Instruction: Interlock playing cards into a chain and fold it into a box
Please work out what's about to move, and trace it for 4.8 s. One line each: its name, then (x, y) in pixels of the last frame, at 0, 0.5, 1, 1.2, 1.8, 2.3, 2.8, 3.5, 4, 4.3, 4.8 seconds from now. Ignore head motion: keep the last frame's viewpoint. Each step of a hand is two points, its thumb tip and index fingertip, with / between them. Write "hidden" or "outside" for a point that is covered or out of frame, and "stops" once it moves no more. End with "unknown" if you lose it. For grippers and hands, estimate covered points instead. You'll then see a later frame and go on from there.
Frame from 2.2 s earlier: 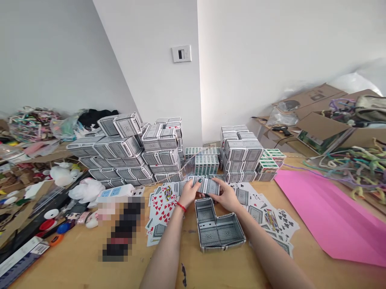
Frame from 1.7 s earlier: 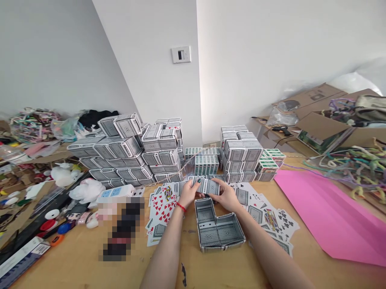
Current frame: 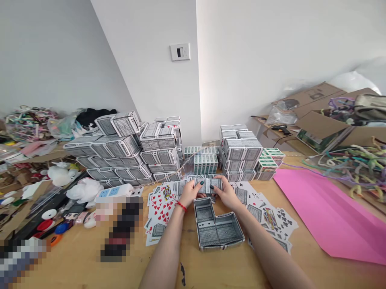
interlocked playing card chain: (206, 185) (205, 185) (199, 177) (196, 177) (196, 176) (198, 178) (199, 177) (200, 179) (196, 178) (196, 178) (192, 183)
gray-backed playing card: hidden hidden hidden hidden (242, 192) (234, 193) (233, 187) (233, 170) (224, 176) (221, 178) (209, 188)
left hand: (204, 183)/(201, 185) (204, 182)/(201, 184) (198, 181)/(195, 177) (195, 180)/(193, 174) (194, 180)/(192, 175) (197, 182)/(193, 176) (197, 180)/(193, 173) (197, 181)/(190, 167) (193, 179)/(188, 167) (192, 178)/(189, 168) (190, 177)/(189, 170)
right hand: (213, 186)/(214, 180) (212, 188)/(213, 180) (221, 180)/(217, 178) (214, 185)/(214, 181) (239, 183)/(238, 185) (243, 200)/(244, 195) (239, 185)/(243, 188) (240, 168)/(242, 173) (232, 176)/(229, 167) (228, 178)/(226, 166) (215, 183)/(218, 184)

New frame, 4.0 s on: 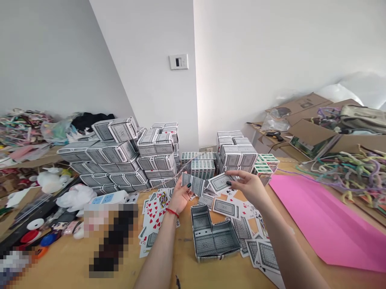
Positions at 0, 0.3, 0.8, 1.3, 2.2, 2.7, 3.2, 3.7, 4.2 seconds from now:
interlocked playing card chain: (194, 184) (193, 184) (189, 190) (187, 192) (189, 191) (191, 189) (192, 189) (190, 188) (191, 186)
gray-backed playing card: (221, 182) (218, 184) (206, 194) (204, 192) (206, 192) (206, 193) (205, 193) (201, 193) (200, 193)
left hand: (190, 185)/(185, 173) (190, 185)/(186, 174) (187, 183)/(186, 176) (189, 182)/(189, 175) (190, 182)/(189, 176) (192, 183)/(191, 177) (194, 185)/(193, 177) (192, 183)/(190, 177) (191, 182)/(189, 175)
right hand: (229, 183)/(226, 173) (225, 184)/(223, 172) (213, 189)/(215, 190) (209, 193)/(210, 195) (210, 193)/(210, 195) (211, 194)/(211, 196) (208, 194)/(209, 197) (206, 191)/(207, 196) (207, 191)/(207, 197)

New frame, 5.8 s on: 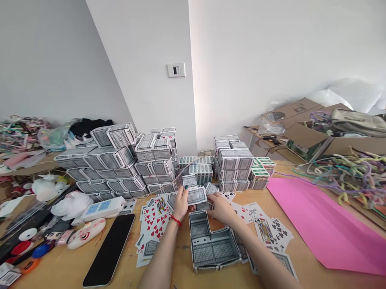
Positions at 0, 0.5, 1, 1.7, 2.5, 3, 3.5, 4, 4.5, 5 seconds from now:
folded playing card: (204, 206) (211, 196) (212, 194) (211, 195) (211, 197) (211, 198) (211, 199) stops
left hand: (190, 188)/(192, 191) (186, 187)/(188, 190) (186, 187)/(188, 190) (190, 188)/(191, 191) (190, 189)/(191, 194) (190, 190)/(191, 194) (190, 191)/(192, 194) (191, 191)/(192, 196) (189, 190)/(189, 198) (190, 191)/(189, 199)
right hand: (207, 212)/(207, 204) (215, 194)/(216, 198) (217, 192)/(217, 196) (217, 193)/(216, 196) (217, 193)/(218, 198) (217, 194)/(219, 198) (217, 195)/(219, 199) (216, 195)/(218, 199) stops

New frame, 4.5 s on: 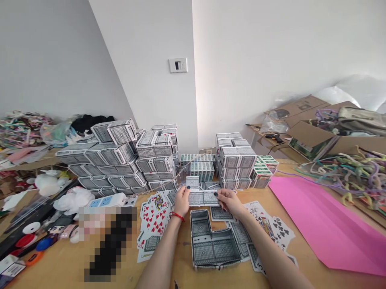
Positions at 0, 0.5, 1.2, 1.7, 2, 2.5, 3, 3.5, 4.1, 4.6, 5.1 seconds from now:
interlocked playing card chain: (193, 185) (193, 185) (197, 184) (195, 182) (196, 183) (200, 191) (201, 191) (201, 191) (201, 191) (201, 191) (195, 189)
gray-backed playing card: (197, 198) (198, 199) (204, 197) (209, 187) (210, 186) (212, 184) (213, 184) (214, 184) (214, 184) (213, 184) (209, 186)
folded playing card: (210, 198) (210, 199) (205, 197) (204, 192) (205, 191) (212, 191) (212, 191) (213, 191) (213, 191) (213, 191) (206, 192)
left hand: (189, 188)/(189, 195) (190, 188)/(190, 196) (192, 187)/(194, 188) (195, 187)/(194, 191) (198, 190)/(196, 191) (197, 191)/(194, 190) (198, 191)/(196, 191) (201, 192)/(200, 193) stops
right hand: (216, 194)/(218, 198) (215, 194)/(218, 199) (212, 196)/(213, 198) (213, 193)/(212, 195) (210, 194)/(209, 195) (213, 192)/(214, 192) (213, 193)/(214, 192) (213, 192)/(214, 191) (213, 192)/(213, 190) (212, 192)/(212, 190) (209, 196)/(209, 202)

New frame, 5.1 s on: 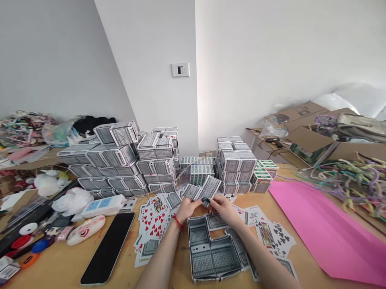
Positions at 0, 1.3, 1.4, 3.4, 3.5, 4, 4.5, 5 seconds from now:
interlocked playing card chain: (195, 192) (188, 187) (188, 187) (188, 186) (188, 186) (188, 188) (190, 191) (192, 193)
gray-backed playing card: (209, 189) (200, 187) (200, 187) (200, 186) (200, 185) (201, 185) (203, 188) (204, 187)
folded playing card: (206, 195) (197, 192) (196, 192) (197, 192) (197, 193) (198, 193) (200, 196) (203, 195)
gray-backed playing card: (217, 221) (216, 206) (214, 203) (211, 201) (211, 200) (211, 199) (215, 200) (217, 195)
right hand: (209, 200)/(209, 206) (222, 203)/(221, 204) (220, 199)/(222, 202) (217, 194)/(218, 200) (217, 193)/(218, 200) (217, 192)/(217, 198) (217, 195)/(218, 198) (220, 194)/(222, 198)

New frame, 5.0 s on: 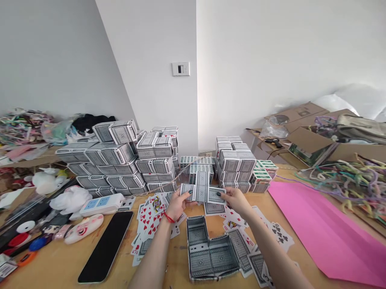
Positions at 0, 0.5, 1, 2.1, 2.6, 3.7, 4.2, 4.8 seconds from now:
left hand: (192, 194)/(191, 190) (194, 194)/(194, 191) (195, 198)/(193, 193) (196, 196)/(196, 193) (200, 199)/(198, 194) (199, 199)/(197, 194) stops
right hand: (219, 194)/(221, 198) (218, 192)/(220, 199) (220, 194)/(218, 199) (214, 196)/(220, 203) (212, 197)/(218, 204) (212, 195)/(213, 204) stops

